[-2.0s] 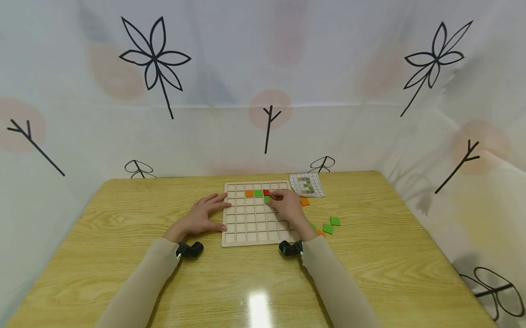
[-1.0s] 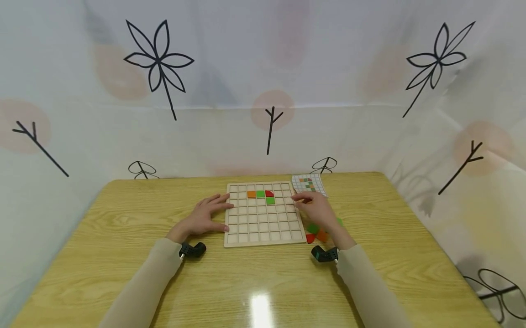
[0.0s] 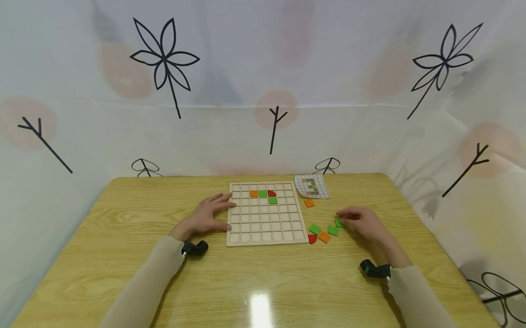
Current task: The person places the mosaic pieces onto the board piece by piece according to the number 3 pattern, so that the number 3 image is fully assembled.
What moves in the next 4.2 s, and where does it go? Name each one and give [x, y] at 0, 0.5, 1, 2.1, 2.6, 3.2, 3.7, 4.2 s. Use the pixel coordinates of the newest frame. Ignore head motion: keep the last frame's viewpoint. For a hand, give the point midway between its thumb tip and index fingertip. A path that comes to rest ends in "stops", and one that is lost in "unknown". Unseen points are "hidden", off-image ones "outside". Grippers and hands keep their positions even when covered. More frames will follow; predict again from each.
orange square tile: [325, 237] [325, 237] [325, 237] [325, 234] [325, 229] [317, 218] [302, 211] [282, 209]
right hand: [347, 217] [347, 219] [343, 220] [331, 237] [333, 231] [323, 219] [307, 213] [287, 211]

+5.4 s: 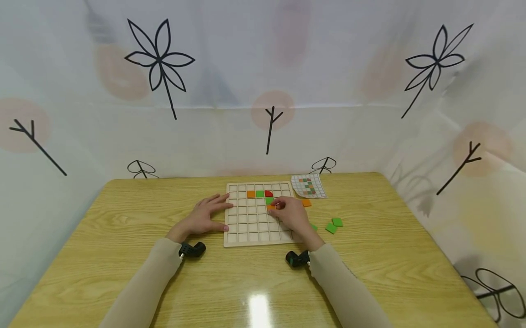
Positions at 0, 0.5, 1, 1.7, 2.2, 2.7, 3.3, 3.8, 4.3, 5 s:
green square tile: [315, 228] [315, 228] [315, 228] [315, 228] [315, 228] [312, 229] [312, 227] [312, 226] [311, 222] [299, 214]
right hand: [276, 210] [278, 209] [290, 203] [316, 216] [320, 226] [319, 231] [320, 230] [319, 227] [319, 222] [302, 216]

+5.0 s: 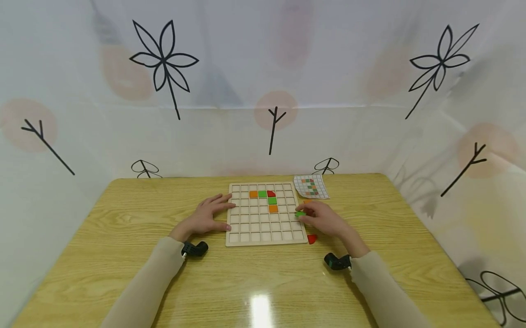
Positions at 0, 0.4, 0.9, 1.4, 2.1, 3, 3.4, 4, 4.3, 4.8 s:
green square tile: [301, 214] [289, 210] [275, 207] [268, 209] [267, 208] stops
right hand: [305, 216] [292, 213] [279, 209] [272, 211] [271, 210] [268, 211] [271, 209] [290, 205] [309, 205] [343, 213]

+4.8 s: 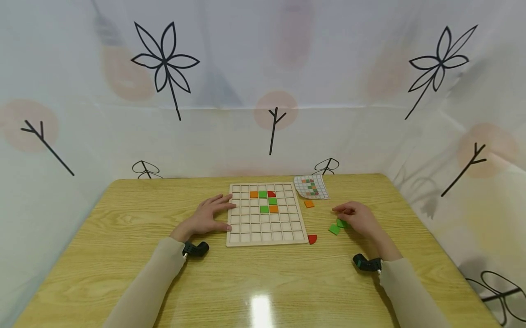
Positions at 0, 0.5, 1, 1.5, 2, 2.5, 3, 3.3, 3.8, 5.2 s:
green square tile: [341, 223] [341, 223] [341, 223] [342, 224] [341, 223] [341, 222] [342, 221] [341, 219] [339, 214] [280, 216]
right hand: [343, 213] [348, 219] [346, 224] [347, 224] [347, 225] [347, 224] [347, 223] [348, 221] [344, 216] [285, 218]

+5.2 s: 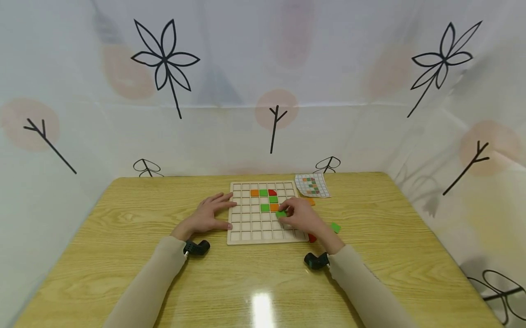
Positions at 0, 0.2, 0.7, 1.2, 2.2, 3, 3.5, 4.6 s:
right hand: [286, 217] [286, 218] [289, 216] [287, 217] [289, 213] [316, 217] [320, 235] [322, 230]

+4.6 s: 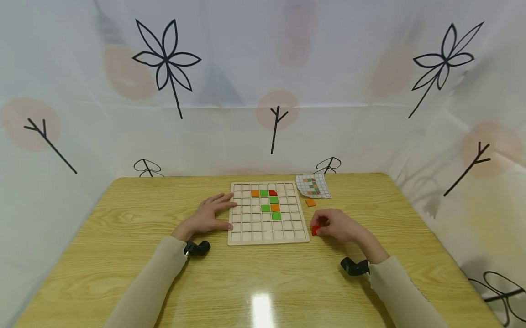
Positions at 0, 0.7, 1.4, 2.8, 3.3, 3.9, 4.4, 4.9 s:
red quarter-circle tile: [316, 231] [306, 220] [283, 221] [277, 225] stops
right hand: [323, 231] [314, 221] [291, 221] [284, 225] [288, 222] [315, 215] [339, 220] [343, 226]

